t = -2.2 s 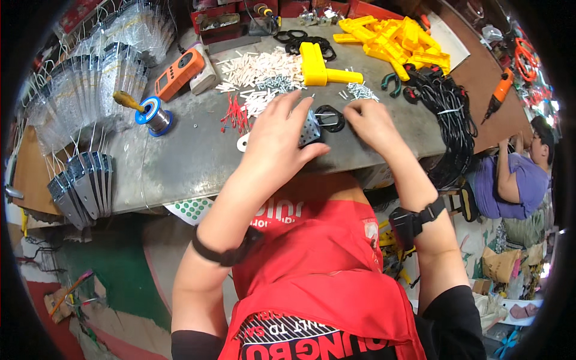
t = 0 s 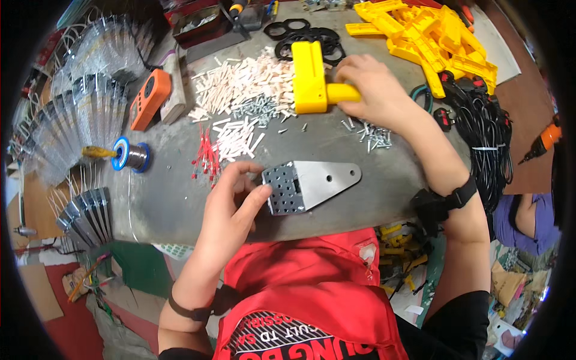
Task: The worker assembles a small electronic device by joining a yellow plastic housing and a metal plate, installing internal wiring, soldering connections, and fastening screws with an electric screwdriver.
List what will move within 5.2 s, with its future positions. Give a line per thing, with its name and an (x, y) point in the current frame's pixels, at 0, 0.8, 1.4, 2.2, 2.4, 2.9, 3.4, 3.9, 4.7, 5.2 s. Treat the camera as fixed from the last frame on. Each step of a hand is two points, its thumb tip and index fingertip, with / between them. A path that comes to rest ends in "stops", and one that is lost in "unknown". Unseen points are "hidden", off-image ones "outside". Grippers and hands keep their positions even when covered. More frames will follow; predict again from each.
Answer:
perforated metal plate with white leads: (304, 185) (310, 186) (310, 186) (307, 187) (311, 206) (312, 208) (308, 211) (304, 211) (318, 177) (322, 174)
black ring gasket: (265, 191) (269, 200) (269, 200) (275, 197) (289, 204) (287, 200) (285, 194) (282, 194) (286, 195) (288, 204)
yellow plastic housing: (317, 85) (181, 236) (191, 242) (244, 220) (259, 229) (257, 231) (265, 224) (268, 220) (269, 225) (272, 226)
small silver screw: hidden hidden hidden (315, 184) (288, 189) (288, 189) (284, 184) (289, 187) (284, 185) (284, 186)
left hand: (266, 187)/(259, 168) (141, 230)/(135, 215) (178, 255)/(174, 221) (281, 223)/(270, 170) (294, 227)/(280, 176) (293, 231)/(280, 159) (290, 216)/(293, 173) (291, 214)/(295, 167) (292, 200)/(293, 188) (289, 197)/(289, 189)
right hand: (348, 98)/(346, 77) (355, 122)/(361, 120) (359, 122)/(358, 117) (326, 185)/(325, 180) (302, 190)/(300, 182) (301, 189)/(297, 183) (299, 189)/(297, 185) (297, 190)/(293, 183) (313, 213)/(313, 205) (307, 217)/(310, 210)

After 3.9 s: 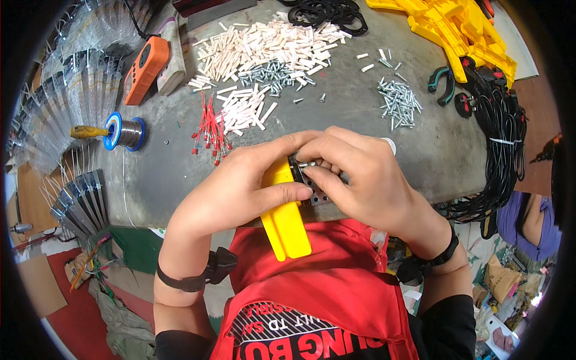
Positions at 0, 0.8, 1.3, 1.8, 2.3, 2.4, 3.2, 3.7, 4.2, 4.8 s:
perforated metal plate with white leads: (319, 193) (335, 155) (340, 151) (347, 154) (321, 166) (322, 165) (351, 158) (339, 168) (343, 166) (344, 168)
black ring gasket: (296, 173) (300, 174) (302, 184) hidden hidden hidden hidden (303, 188) (308, 190) (308, 194)
yellow plastic housing: (281, 203) (284, 209) (284, 210) (284, 216) (265, 197) (262, 182) (291, 206) (287, 215) stops
small silver screw: hidden (316, 194) (312, 195) hidden hidden hidden hidden (305, 200) (308, 202) (309, 205)
orange power screwdriver: (550, 149) (550, 149) (550, 149) (550, 149) (550, 149) hidden (505, 141) (413, 164) (408, 164) (405, 163)
left hand: (307, 196)/(311, 143) (308, 181)/(308, 166) (304, 176)/(304, 168) (299, 177)/(301, 164) (275, 172)/(281, 163) (277, 170)/(282, 160) (311, 168)/(309, 158) (307, 177)/(303, 170) (309, 178)/(305, 171) (312, 183)/(307, 175)
right hand: (314, 168)/(311, 160) (330, 195)/(332, 187) (325, 200)/(330, 192) (321, 207)/(318, 196) unknown

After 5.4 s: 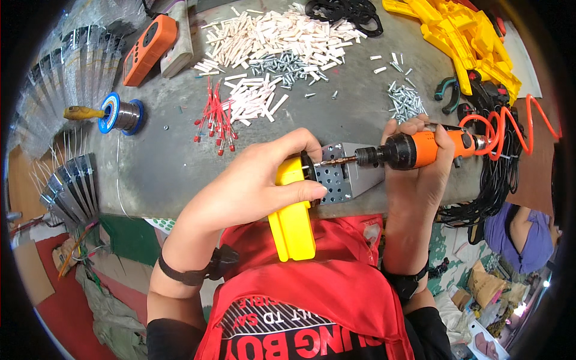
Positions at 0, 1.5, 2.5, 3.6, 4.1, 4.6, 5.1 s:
perforated metal plate with white leads: (347, 174) (332, 174) (327, 184) (345, 176) (347, 173) (345, 172) (343, 169)
black ring gasket: (309, 173) (299, 164) hidden (308, 176) (308, 177) (311, 194) (307, 191)
yellow plastic housing: (290, 207) (279, 209) (281, 212) (288, 212) stops
orange power screwdriver: (419, 149) (420, 146) (406, 160) (417, 147) (424, 160) (418, 173) (411, 171)
left hand: (320, 196)/(309, 164) (303, 193)/(301, 142) (451, 150)/(449, 136) (321, 200)/(319, 144) (321, 200)/(319, 145) (316, 175)/(316, 144) (321, 178)/(318, 144)
right hand: (442, 127)/(425, 120) (422, 128)/(405, 109) (436, 140)/(407, 114) (432, 124)/(415, 120) (449, 139)/(429, 125) (442, 155)/(423, 140) (436, 151)/(418, 144)

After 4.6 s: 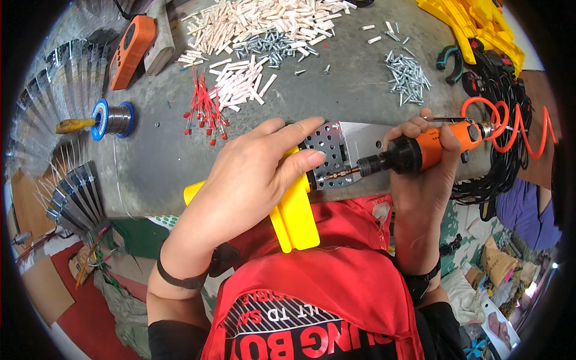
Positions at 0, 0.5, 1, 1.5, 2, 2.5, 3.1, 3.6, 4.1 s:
perforated metal plate with white leads: (346, 151) (340, 149) (362, 153) (166, 116) (223, 173) (195, 154) (196, 159) (191, 160) (186, 161)
black ring gasket: (311, 176) (308, 174) (310, 160) (312, 141) hidden hidden hidden hidden hidden
yellow plastic housing: (291, 205) (285, 204) (237, 188) (308, 174) (272, 170) (260, 147) (265, 142) (289, 146) (284, 149)
orange power screwdriver: (425, 148) (416, 147) (502, 125) (493, 109) stops
white tie strip: (508, 124) (508, 124) (508, 124) (508, 124) (508, 124) (508, 124) (507, 125) (526, 135) (503, 235)
left hand: (313, 156)/(312, 123) (318, 160)/(314, 122) (330, 183)/(347, 127) (100, 289)/(110, 77) (253, 193)/(246, 138) (225, 174)/(196, 121) (217, 181)/(215, 149) (330, 190)/(371, 169) (386, 226)/(419, 209)
right hand: (450, 128)/(428, 112) (443, 124)/(423, 116) (508, 137)/(509, 126) (344, 186)/(348, 114) (500, 120)/(504, 113) (536, 120)/(532, 121) (507, 133)/(508, 127) (536, 135)/(532, 133) (514, 308)/(511, 307)

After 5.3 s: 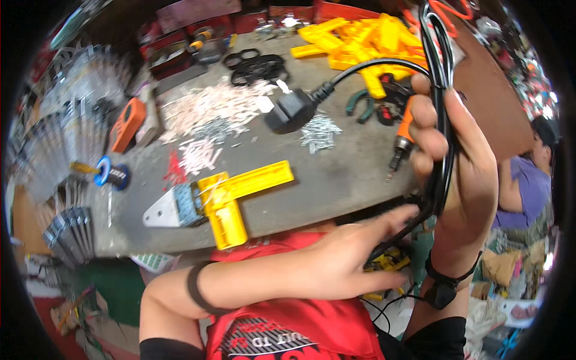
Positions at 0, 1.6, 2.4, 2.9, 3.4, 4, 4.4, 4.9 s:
black power cord with plug: (439, 126) (315, 154) (312, 156) (308, 152) (305, 151) (308, 153) (317, 151) (316, 155)
small white insulating sleeve: hidden (209, 171) (229, 203) (230, 197) (230, 194) (259, 201) hidden hidden
left hand: (394, 279)/(412, 215) (214, 174)/(211, 170) (222, 209)/(220, 205) (227, 205)/(219, 200) (229, 201)/(222, 196) (193, 156)/(195, 145) (194, 138)/(193, 132) (215, 188)/(210, 180)
right hand: (457, 92)/(420, 79) (252, 182)/(254, 184) (249, 203)/(253, 203) (250, 195)/(255, 201) (242, 194)/(248, 201) (255, 218)/(245, 199) (254, 189)/(258, 189) (247, 181)/(250, 181)

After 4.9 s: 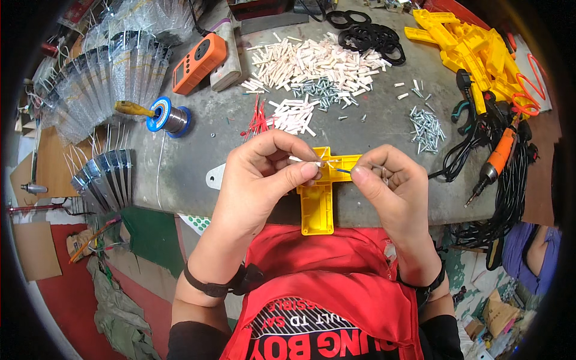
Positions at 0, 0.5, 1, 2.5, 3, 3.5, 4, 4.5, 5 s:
black power cord with plug: (443, 172) (438, 171) (441, 173) (424, 177) (427, 166) (429, 170) (419, 176) stops
small white insulating sleeve: (303, 161) (314, 169) (325, 177) (340, 213) hidden hidden hidden (330, 200) (325, 191)
red LED with red leads: hidden hidden hidden hidden (247, 140) (345, 165) (322, 207) (320, 180) (315, 185)
left hand: (315, 170)/(310, 158) (320, 184)/(331, 170) (320, 182)/(318, 170) (324, 218)/(323, 203) (235, 139)/(233, 130) (305, 178)/(306, 172) (310, 213)/(309, 200) (304, 185)/(308, 178) (303, 189)/(306, 184)
right hand: (354, 171)/(355, 170) (343, 179)/(351, 181) (347, 181)/(350, 179) (346, 216)/(352, 210) (370, 193)/(369, 202) (348, 179)/(348, 184) (337, 208)/(335, 203) (342, 208)/(344, 202) (342, 194)/(337, 184)

